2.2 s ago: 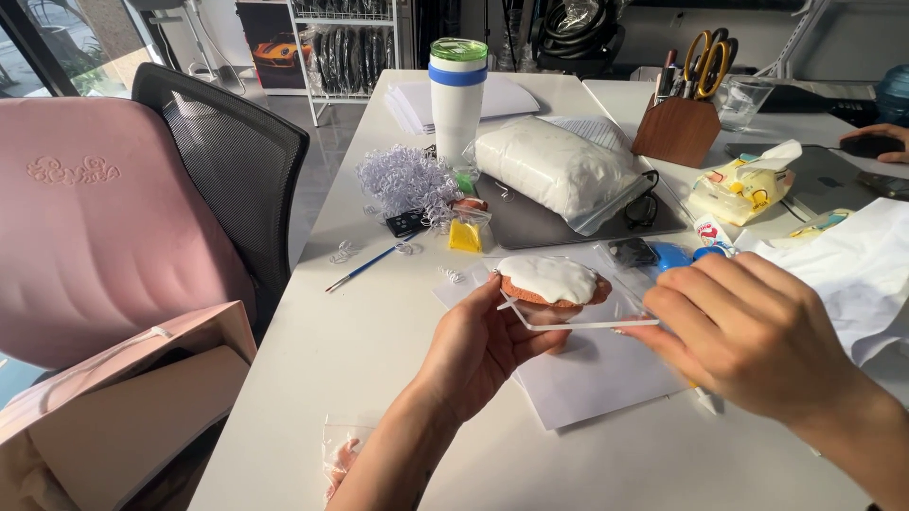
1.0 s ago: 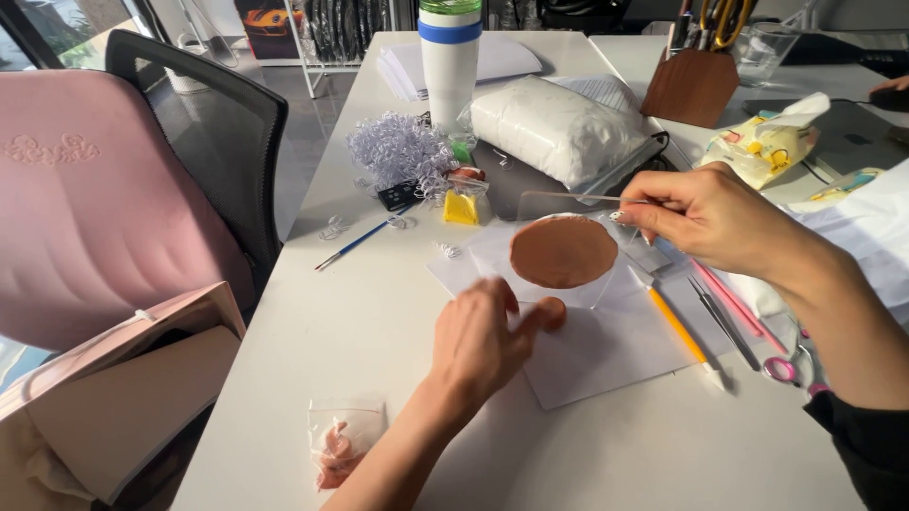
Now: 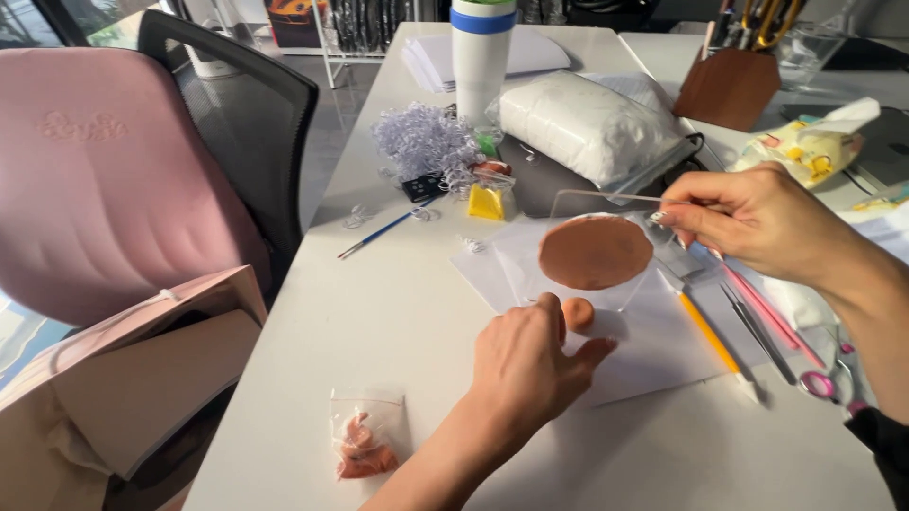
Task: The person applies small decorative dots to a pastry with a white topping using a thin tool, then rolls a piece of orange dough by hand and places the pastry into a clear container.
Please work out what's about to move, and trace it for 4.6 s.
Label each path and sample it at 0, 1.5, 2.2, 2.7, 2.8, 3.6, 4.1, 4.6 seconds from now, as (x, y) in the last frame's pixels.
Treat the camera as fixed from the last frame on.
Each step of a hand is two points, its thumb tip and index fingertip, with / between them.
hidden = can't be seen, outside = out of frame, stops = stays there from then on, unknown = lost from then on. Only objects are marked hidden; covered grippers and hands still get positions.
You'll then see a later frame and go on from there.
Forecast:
clear acrylic plate with white-topped clay pastry: (595, 251) (591, 258) (591, 261) (592, 259) (593, 259) (624, 292) (598, 285) (590, 278)
left hand: (607, 342)/(554, 343) (601, 385)/(586, 314) (615, 393)/(599, 322) (573, 366)/(557, 226) (582, 354)/(565, 228) (528, 317)/(528, 192) (570, 337)/(509, 241) (559, 329)/(524, 264)
right hand: (663, 215)/(672, 238) (654, 226)/(680, 246) (655, 234)/(678, 256) (647, 227)/(674, 251) (644, 227)/(672, 249) (706, 254)/(722, 264) (671, 250)/(680, 259) (660, 247)/(673, 244)

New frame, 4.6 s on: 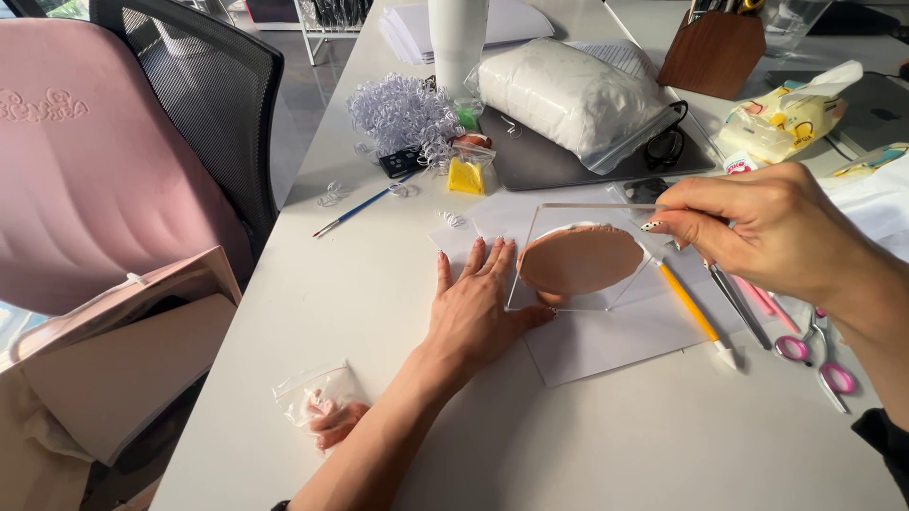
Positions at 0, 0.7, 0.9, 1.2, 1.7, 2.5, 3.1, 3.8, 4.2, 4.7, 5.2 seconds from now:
clear acrylic plate with white-topped clay pastry: (579, 258) (644, 183) (631, 199) (692, 191) (626, 174) (540, 227) (528, 251) (514, 251) stops
small orange clay ball: (551, 295) (551, 295) (551, 295) (551, 295) (551, 277) (475, 286) (410, 295) (506, 330) (524, 346) (535, 366) (533, 365)
left hand: (548, 311)/(511, 245) (542, 317)/(493, 231) (513, 282)/(498, 242) (576, 328)/(572, 261) (575, 290)/(592, 259) (484, 203)/(521, 185) (416, 328)/(428, 268) (508, 344)/(504, 307) (527, 370)/(540, 368) (520, 368)/(521, 413) (504, 366)/(556, 385)
right hand: (653, 224)/(667, 220) (755, 131)/(752, 145) (714, 153)/(720, 180) (753, 139)/(789, 181) (670, 149)/(713, 173) (582, 265)/(582, 254) (590, 302)/(595, 280) (537, 402)/(518, 294) (517, 379)/(510, 327) (514, 409)/(513, 335) (507, 405)/(515, 343)

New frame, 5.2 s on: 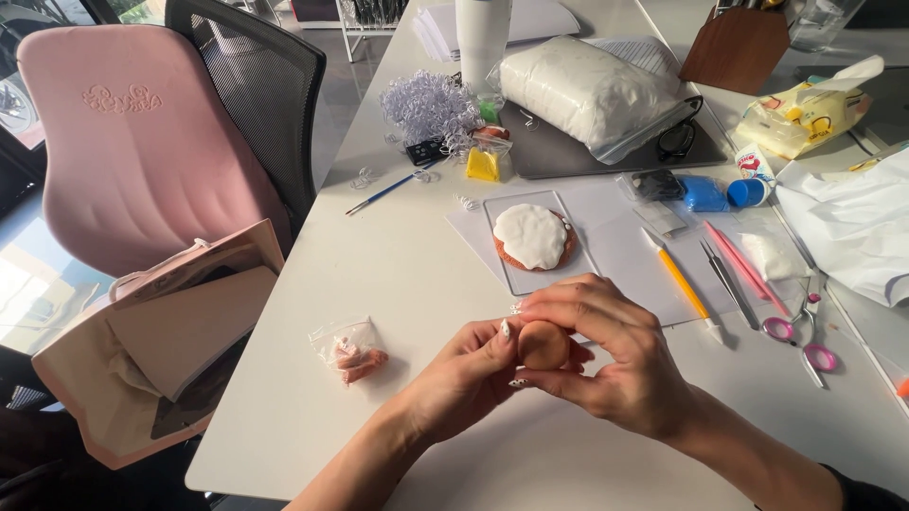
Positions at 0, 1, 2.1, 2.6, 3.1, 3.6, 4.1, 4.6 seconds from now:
left hand: (509, 336)/(561, 361) (498, 294)/(554, 323) (512, 338)/(528, 376) (534, 340)/(552, 360) (502, 318)/(533, 345) (511, 333)/(561, 361) (508, 327)/(570, 359) (543, 331)/(551, 338)
right hand: (513, 377)/(522, 319) (518, 360)/(521, 302) (511, 391)/(513, 326) (525, 364)/(519, 310) (529, 367)/(522, 306) (527, 368)/(520, 319) (520, 383)/(519, 324) (527, 340)/(533, 299)

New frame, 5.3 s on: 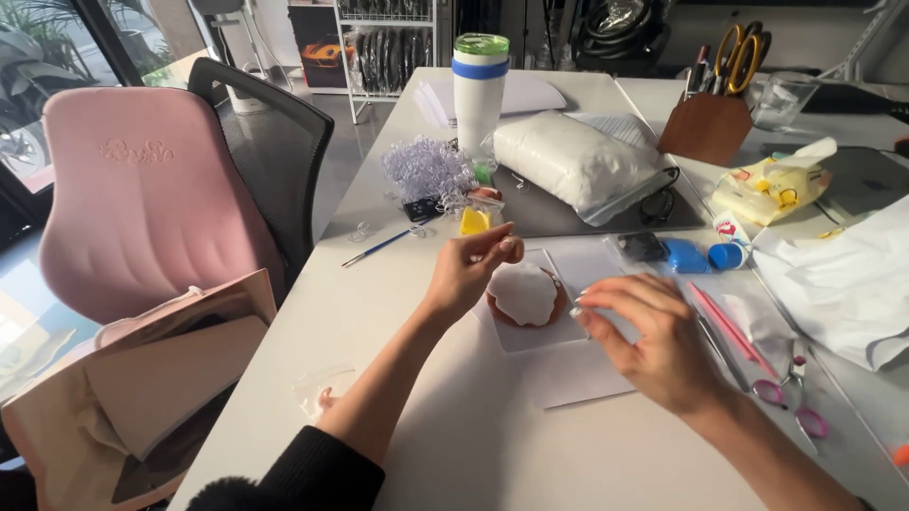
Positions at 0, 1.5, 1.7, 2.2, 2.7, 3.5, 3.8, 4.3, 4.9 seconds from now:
small orange clay ball: hidden (618, 287) (639, 307) (650, 308) (557, 383) (500, 397) (483, 394) (473, 394) (472, 390)
left hand: (516, 240)/(513, 224) (619, 279)/(605, 256) (629, 288)/(629, 275) (624, 296)/(671, 318) (498, 328)/(511, 314) (478, 417)/(509, 379) (464, 416)/(479, 389) (455, 418)/(485, 399) (454, 420)/(482, 394)
right hand: (577, 311)/(582, 307) (595, 325)/(624, 250) (608, 314)/(623, 273) (619, 331)/(626, 274) (558, 395)/(554, 368) (522, 419)/(494, 360) (515, 459)/(487, 381) (507, 455)/(477, 382) (512, 459)/(485, 376)

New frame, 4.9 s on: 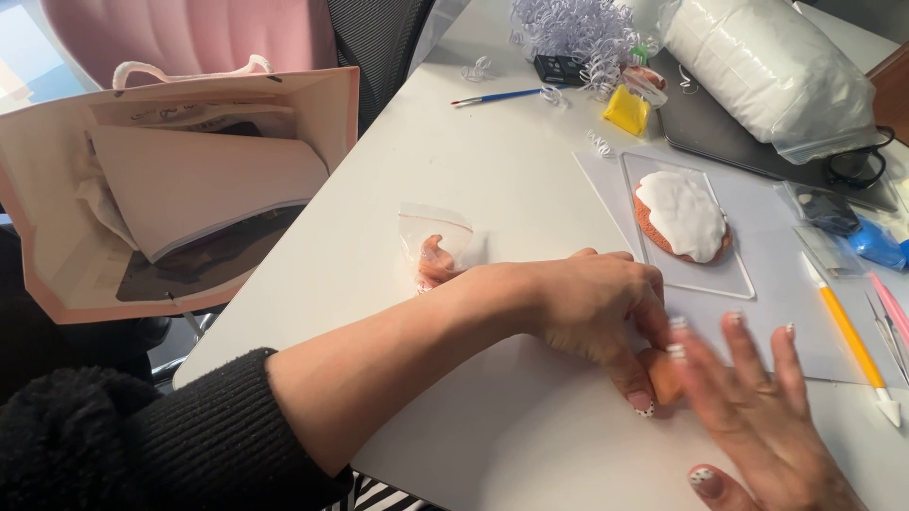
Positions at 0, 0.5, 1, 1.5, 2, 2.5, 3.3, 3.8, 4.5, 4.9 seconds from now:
left hand: (646, 414)/(655, 378) (670, 392)/(653, 373) (670, 387)/(657, 365) (678, 404)/(670, 367) (671, 398)/(671, 381) (677, 403)/(676, 382) (656, 383)/(641, 369) (673, 398)/(640, 379) (671, 398)/(637, 377) (660, 415)/(639, 377)
right hand: (697, 480)/(686, 365) (701, 423)/(694, 354) (714, 428)/(680, 345) (711, 427)/(657, 348) (719, 431)/(659, 344) (733, 431)/(654, 351) (732, 441)/(659, 362) (722, 447)/(660, 358) (717, 443)/(643, 351) (740, 438)/(658, 344)

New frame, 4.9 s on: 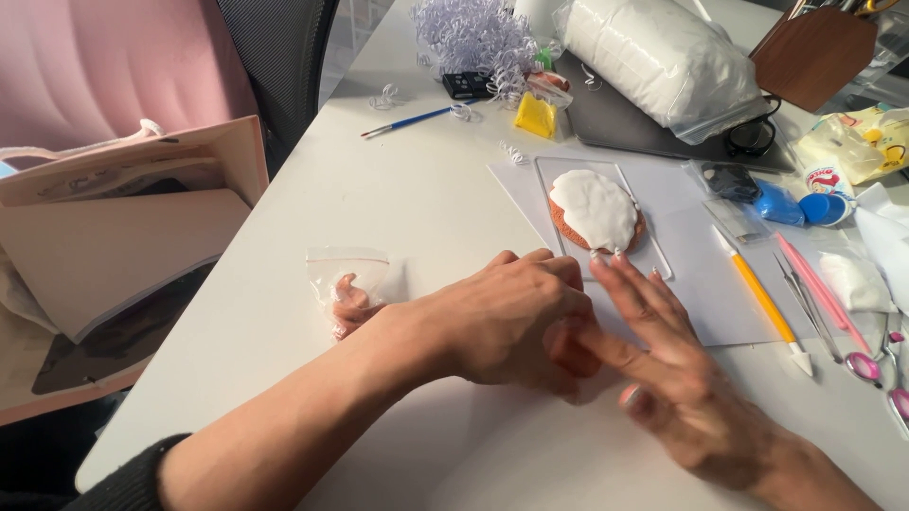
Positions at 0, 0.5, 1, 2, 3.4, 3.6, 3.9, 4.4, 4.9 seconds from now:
small orange clay ball: (571, 345) (578, 349) (592, 351) (693, 370) (548, 332) (548, 332) (540, 345) (537, 357) (537, 357)
left hand: (575, 392)/(556, 359) (577, 367)/(580, 341) (610, 379)/(593, 360) (679, 329)/(679, 372) (540, 220)/(513, 203) (545, 375)/(535, 278) (538, 375)/(530, 354) (545, 284)/(540, 230) (616, 165)/(568, 198)
right hand: (632, 400)/(564, 325) (661, 396)/(595, 343) (639, 405)/(587, 348) (679, 395)/(696, 334) (531, 360)/(539, 281) (673, 292)/(694, 222) (700, 289)/(701, 246) (743, 246)/(716, 238) (624, 339)/(670, 294)

